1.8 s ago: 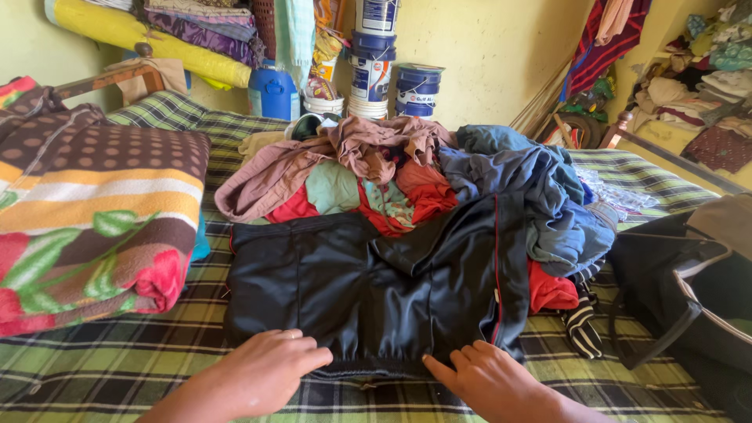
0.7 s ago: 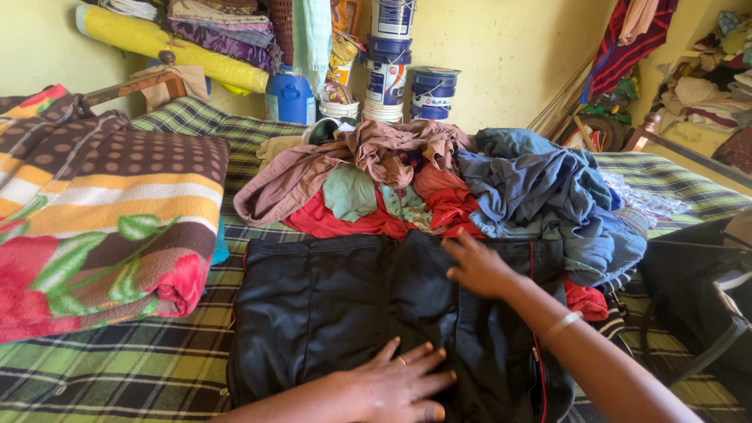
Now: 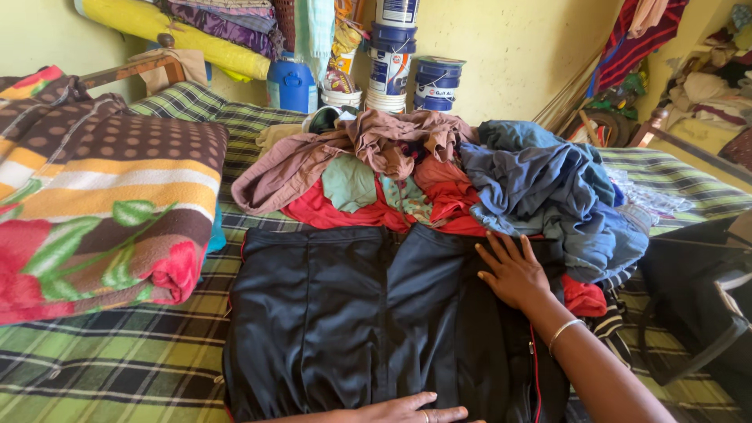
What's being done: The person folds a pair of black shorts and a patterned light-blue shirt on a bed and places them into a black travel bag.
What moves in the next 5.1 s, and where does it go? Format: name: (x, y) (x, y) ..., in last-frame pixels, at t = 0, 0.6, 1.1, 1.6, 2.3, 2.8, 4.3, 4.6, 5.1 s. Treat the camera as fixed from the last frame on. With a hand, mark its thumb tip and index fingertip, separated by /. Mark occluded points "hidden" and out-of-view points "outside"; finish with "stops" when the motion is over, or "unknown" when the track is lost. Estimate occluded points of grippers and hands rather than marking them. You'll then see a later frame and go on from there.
left hand: outside/(468, 408) (431, 290)/(427, 262) (466, 331)/(458, 298) (440, 266)/(433, 243) (465, 364)/(473, 329) outside/(487, 418) (350, 333)/(349, 296) (312, 293)/(306, 266) (271, 248)/(253, 228)
right hand: (480, 277)/(479, 246) (489, 339)/(487, 302) (480, 336)/(483, 295) (483, 335)/(485, 299) (483, 309)/(480, 278) (474, 342)/(470, 302) (501, 277)/(507, 241) (500, 281)/(504, 244) (475, 291)/(478, 258)

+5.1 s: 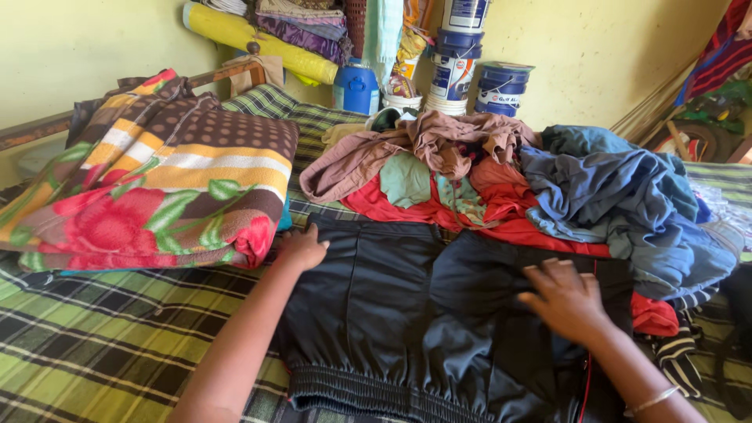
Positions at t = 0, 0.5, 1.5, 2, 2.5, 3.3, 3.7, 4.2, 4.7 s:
black shorts with red piping: (441, 329) (440, 320) (448, 312) (448, 308) (445, 310) (444, 305) (449, 312) (441, 315) (440, 319)
left hand: (328, 238)/(313, 220) (317, 228)/(314, 211) (369, 245)/(362, 220) (371, 283)/(369, 255) (370, 283)/(369, 256) (370, 279)/(367, 259) (331, 238)/(326, 222) (325, 240)/(321, 225) (347, 252)/(339, 231)
right hand: (523, 300)/(529, 267) (391, 405)/(361, 376) (405, 398)/(412, 398) (396, 292)/(392, 266) (429, 243)/(430, 230) (372, 286)/(368, 258) (409, 245)/(420, 223) (319, 353)/(308, 316) (378, 395)/(348, 360)

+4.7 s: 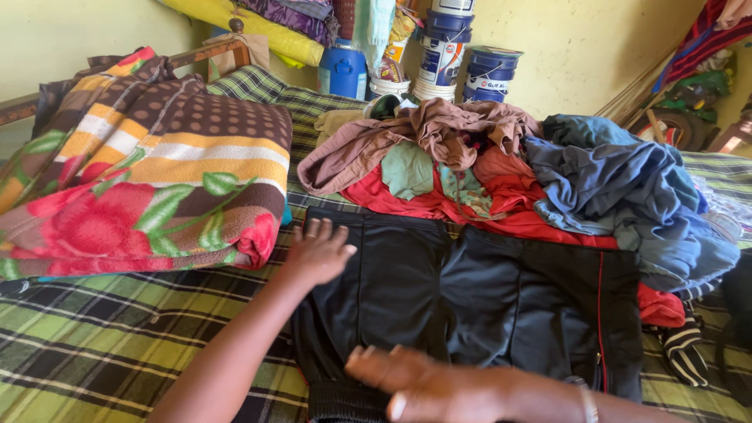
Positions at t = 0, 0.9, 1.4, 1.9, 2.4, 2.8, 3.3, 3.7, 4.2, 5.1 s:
black shorts with red piping: (456, 320) (452, 334) (453, 338) (458, 334) (445, 332) (448, 337) (454, 336) (453, 335) (457, 336) (384, 319)
left hand: (353, 247)/(343, 226) (441, 356)/(449, 322) (478, 366)/(469, 324) outside/(482, 419) outside outside outside outside outside (358, 422)/(356, 407)
right hand: (399, 406)/(363, 366) (533, 311)/(536, 281) outside/(506, 386) outside/(521, 407) (505, 355)/(486, 317) (528, 297)/(531, 270) (588, 295)/(614, 253) (625, 293)/(661, 269) (620, 277)/(626, 272) (335, 197)/(337, 176)

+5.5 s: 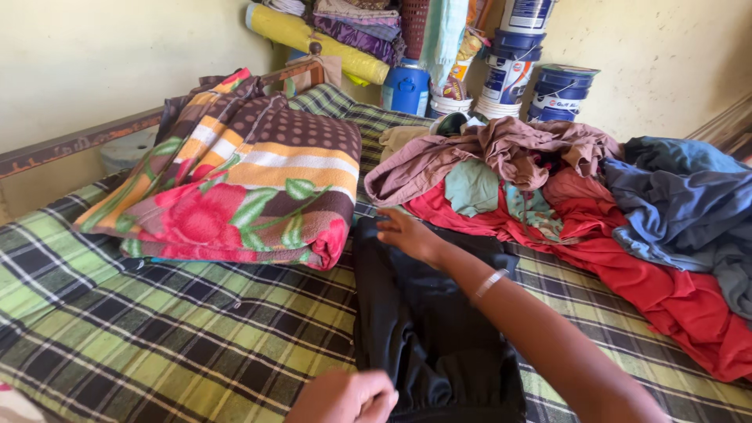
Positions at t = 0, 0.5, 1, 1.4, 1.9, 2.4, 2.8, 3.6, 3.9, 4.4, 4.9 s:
black shorts with red piping: (432, 323) (434, 308) (438, 304) (438, 303) (436, 300) (437, 304) (437, 302) (440, 310) (436, 311) (438, 315) (438, 318)
left hand: (391, 397)/(383, 397) (462, 354)/(474, 313) (429, 298)/(417, 266) (466, 356)/(470, 323) (468, 382)/(485, 356) (418, 279)/(411, 251) (396, 263)/(390, 236) (387, 265)/(398, 252) (383, 265)/(392, 249) (382, 266)/(391, 249) (383, 278)/(393, 254)
right hand: (380, 237)/(376, 212) (420, 359)/(398, 327) (513, 265)/(526, 243) (458, 285)/(449, 260) (520, 257)/(536, 238) (438, 313)/(431, 283) (415, 345)/(404, 306) (406, 279)/(408, 252) (444, 271)/(454, 246) (464, 320)/(461, 286) outside/(445, 386)

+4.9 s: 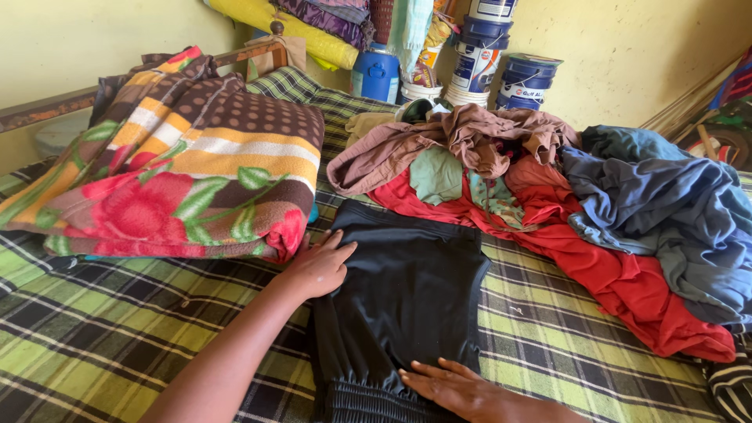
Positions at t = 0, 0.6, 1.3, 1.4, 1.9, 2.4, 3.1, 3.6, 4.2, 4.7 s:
black shorts with red piping: (399, 308) (400, 306) (411, 242) (411, 248) (406, 246) (406, 256) (406, 250) (400, 251) (420, 282) (415, 281)
left hand: (343, 268)/(355, 242) (370, 302)/(387, 285) (351, 241)/(350, 206) (370, 269)/(356, 199) (351, 219)/(339, 224) (343, 229)/(327, 226) (346, 279)/(326, 263) (309, 242)/(306, 245) (360, 264)/(346, 262) (354, 255)/(344, 250)
right hand: (438, 422)/(405, 378) (461, 421)/(422, 368) (454, 202)/(451, 217) (446, 211)/(458, 227) (453, 229)/(453, 231) (456, 232)/(463, 233) (471, 304)/(475, 277) (479, 304)/(482, 287) (507, 306)/(505, 308) (418, 280)/(425, 242)

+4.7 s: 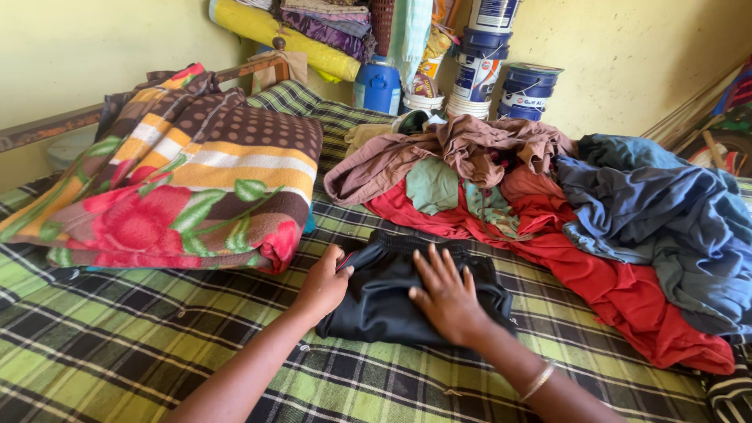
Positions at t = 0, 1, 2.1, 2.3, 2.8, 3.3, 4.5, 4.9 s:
left hand: (351, 267)/(341, 262) (411, 358)/(413, 335) (371, 286)/(354, 249) (354, 272)/(348, 248) (377, 253)/(378, 226) (371, 222)/(371, 217) (418, 330)/(425, 292) (414, 344)/(415, 315)
right hand: (414, 292)/(422, 255) (435, 305)/(438, 292) (396, 265)/(402, 235) (414, 286)/(425, 248) (454, 323)/(478, 283) (462, 353)/(442, 325) (438, 316)/(443, 277) (394, 275)/(406, 247)

